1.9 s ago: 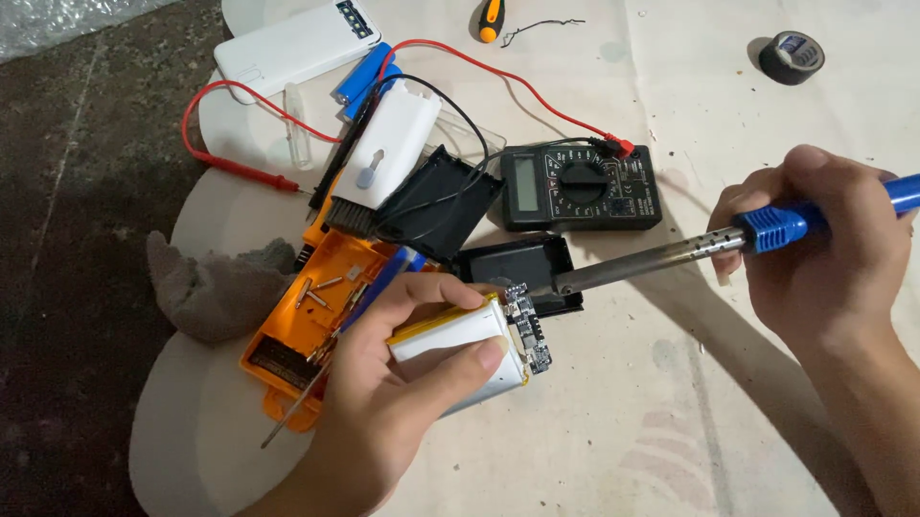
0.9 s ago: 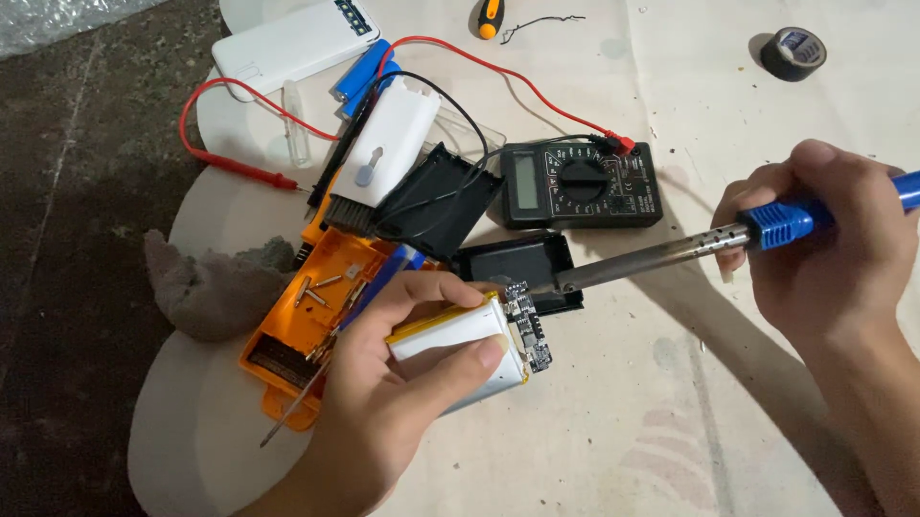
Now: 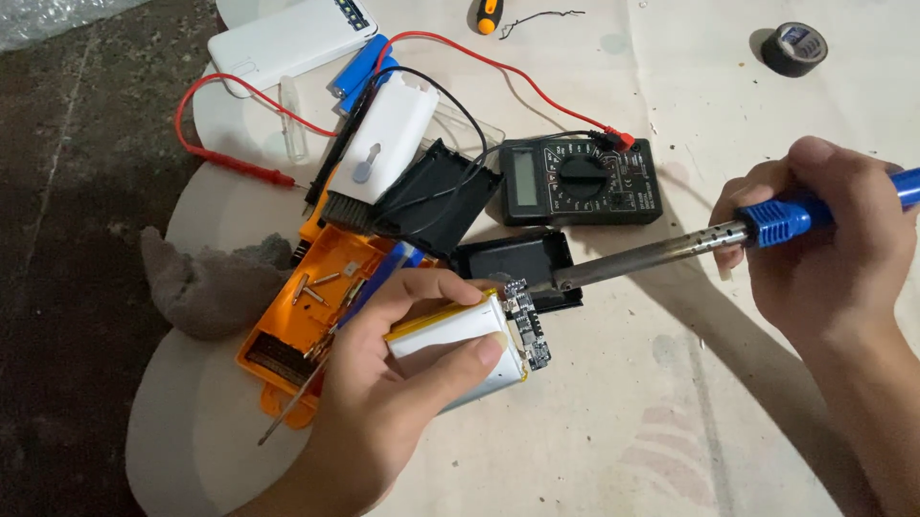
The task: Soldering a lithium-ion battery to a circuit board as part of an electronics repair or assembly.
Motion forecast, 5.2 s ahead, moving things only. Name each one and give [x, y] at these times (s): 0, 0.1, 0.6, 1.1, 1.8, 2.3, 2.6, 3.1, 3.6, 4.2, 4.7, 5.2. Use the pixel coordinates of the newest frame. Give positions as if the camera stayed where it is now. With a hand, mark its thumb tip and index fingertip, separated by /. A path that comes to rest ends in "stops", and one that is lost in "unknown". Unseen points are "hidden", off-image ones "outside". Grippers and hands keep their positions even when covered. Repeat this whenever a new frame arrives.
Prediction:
right hand: [801, 153]/[792, 229] [801, 155]/[804, 230] [802, 152]/[773, 221] [807, 153]/[772, 224] [802, 154]/[801, 228] [801, 155]/[790, 229] [799, 154]/[776, 227] [798, 152]/[789, 231] [799, 153]/[798, 234] [812, 151]/[786, 227] [816, 150]/[760, 216] [821, 153]/[758, 223]

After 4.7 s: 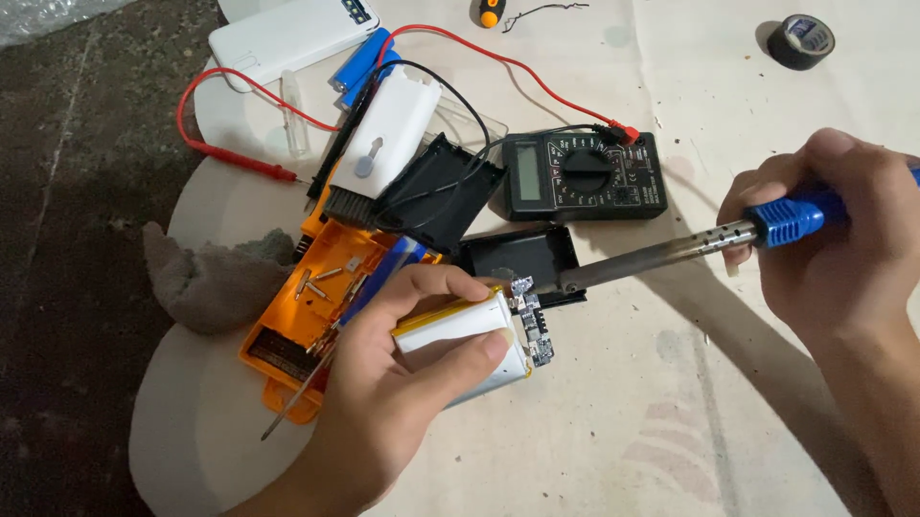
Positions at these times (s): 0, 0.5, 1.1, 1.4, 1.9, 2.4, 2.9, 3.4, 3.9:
blue-handled soldering iron: [742, 234] [744, 239] [747, 238] [745, 236] [761, 229] [759, 231] [755, 198] [619, 245] [628, 242]
left hand: [494, 341]/[479, 303] [493, 340]/[477, 304] [494, 339]/[499, 279] [495, 337]/[501, 282] [497, 337]/[503, 284] [499, 336]/[503, 284] [498, 336]/[504, 286] [511, 351]/[520, 301] [512, 353]/[522, 303]
right hand: [825, 142]/[768, 210] [831, 144]/[765, 216] [833, 142]/[767, 214] [834, 144]/[770, 215] [815, 151]/[815, 192] [825, 157]/[808, 229] [868, 182]/[806, 164] [714, 334]/[662, 322] [750, 300]/[674, 308]

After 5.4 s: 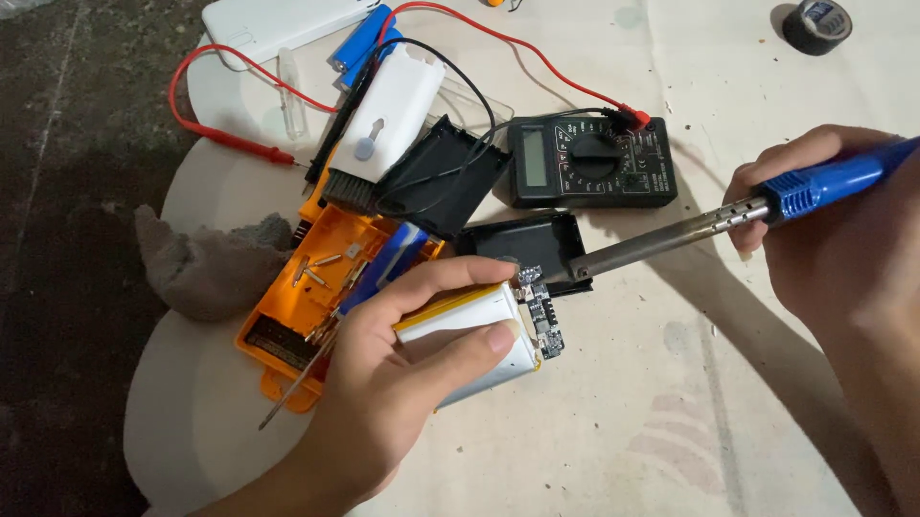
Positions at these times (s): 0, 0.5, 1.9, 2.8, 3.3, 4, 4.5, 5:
blue-handled soldering iron: [752, 210] [751, 209] [757, 215] [769, 229] [780, 233] [788, 267] [792, 266] [770, 369]
right hand: [853, 130]/[754, 185] [873, 122]/[753, 185] outside/[754, 188] outside/[775, 196] [908, 157]/[789, 207] [828, 233]/[854, 238] [851, 220]/[817, 240] [821, 415]/[786, 352]

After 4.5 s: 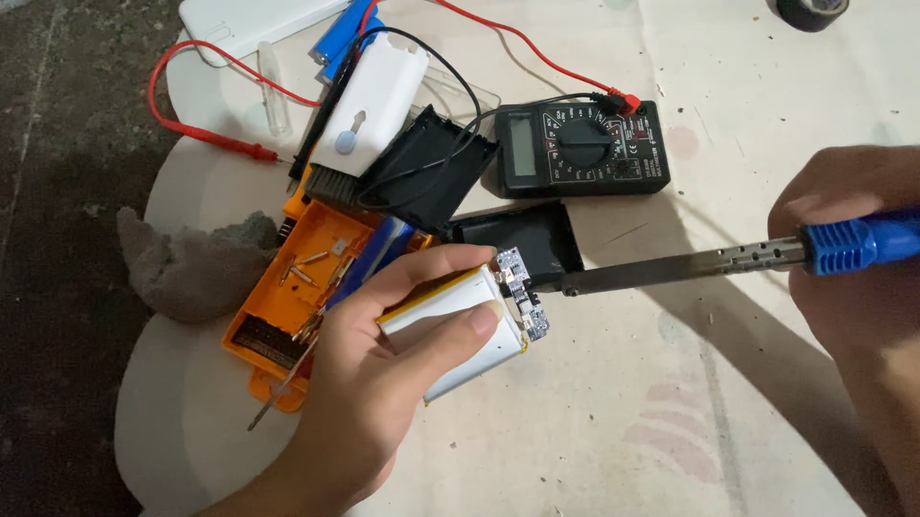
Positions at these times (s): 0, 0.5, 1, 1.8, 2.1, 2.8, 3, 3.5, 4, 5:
silver lithium battery with attached circuit board: [463, 325] [459, 318] [433, 321] [403, 306] [427, 317] [460, 334] [462, 336] [465, 340] [465, 341] [456, 330]
blue-handled soldering iron: [788, 251] [767, 357] [771, 358] [717, 234] [747, 217] [762, 231] [763, 231] [767, 240] [769, 235] [787, 238]
left hand: [488, 314]/[488, 257] [491, 313]/[490, 262] [476, 319]/[462, 264] [444, 299]/[423, 245] [462, 317]/[453, 259] [488, 333]/[495, 278] [490, 333]/[496, 283] [495, 337]/[502, 286] [498, 337]/[505, 287] [480, 319]/[481, 258]
right hand: [848, 202]/[814, 223] [819, 403]/[782, 340] [795, 401]/[796, 341] [859, 139]/[802, 209] [868, 111]/[815, 191] [846, 157]/[819, 191] [866, 155]/[821, 194] [784, 175]/[806, 200] [867, 173]/[821, 196] [783, 210]/[812, 195]

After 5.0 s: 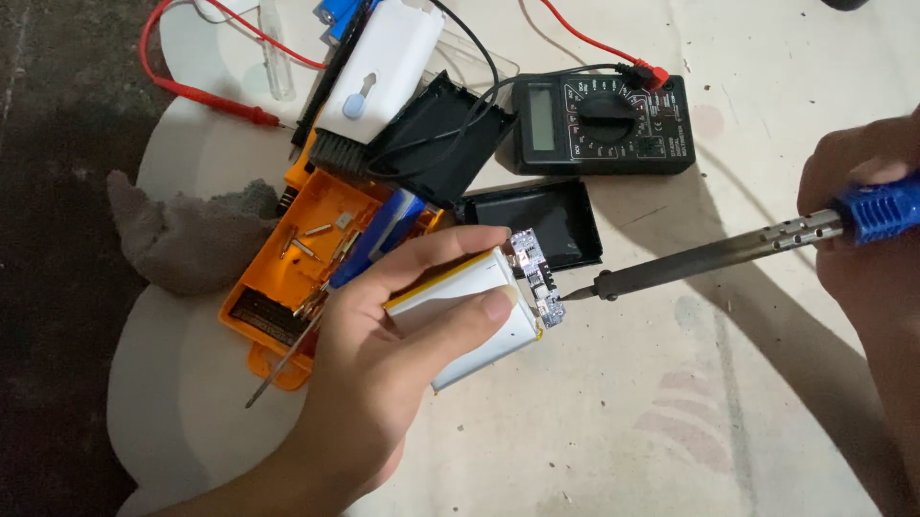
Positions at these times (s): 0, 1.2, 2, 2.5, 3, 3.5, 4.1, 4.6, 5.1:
right hand: [824, 193]/[855, 178] outside/[874, 184] outside/[854, 190] outside/[866, 185] outside/[876, 188] outside/[863, 183] [917, 159]/[859, 187] [805, 174]/[867, 181] [830, 164]/[868, 187]

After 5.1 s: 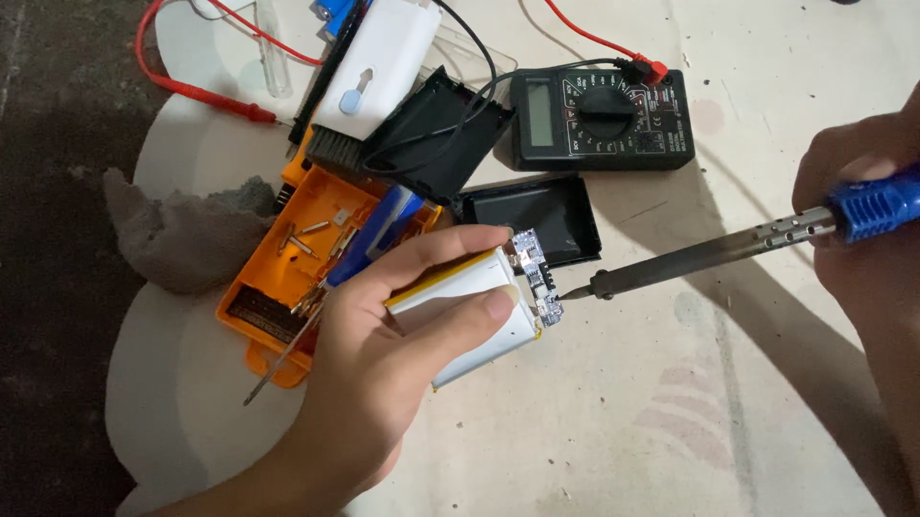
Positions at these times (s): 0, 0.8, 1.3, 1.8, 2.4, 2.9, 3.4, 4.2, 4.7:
right hand: [832, 158]/[870, 182] outside/[874, 176] [824, 141]/[865, 185] [869, 137]/[898, 180] outside/[906, 178] [916, 104]/[897, 173] [822, 132]/[891, 176] [835, 145]/[900, 182] [821, 130]/[898, 182]

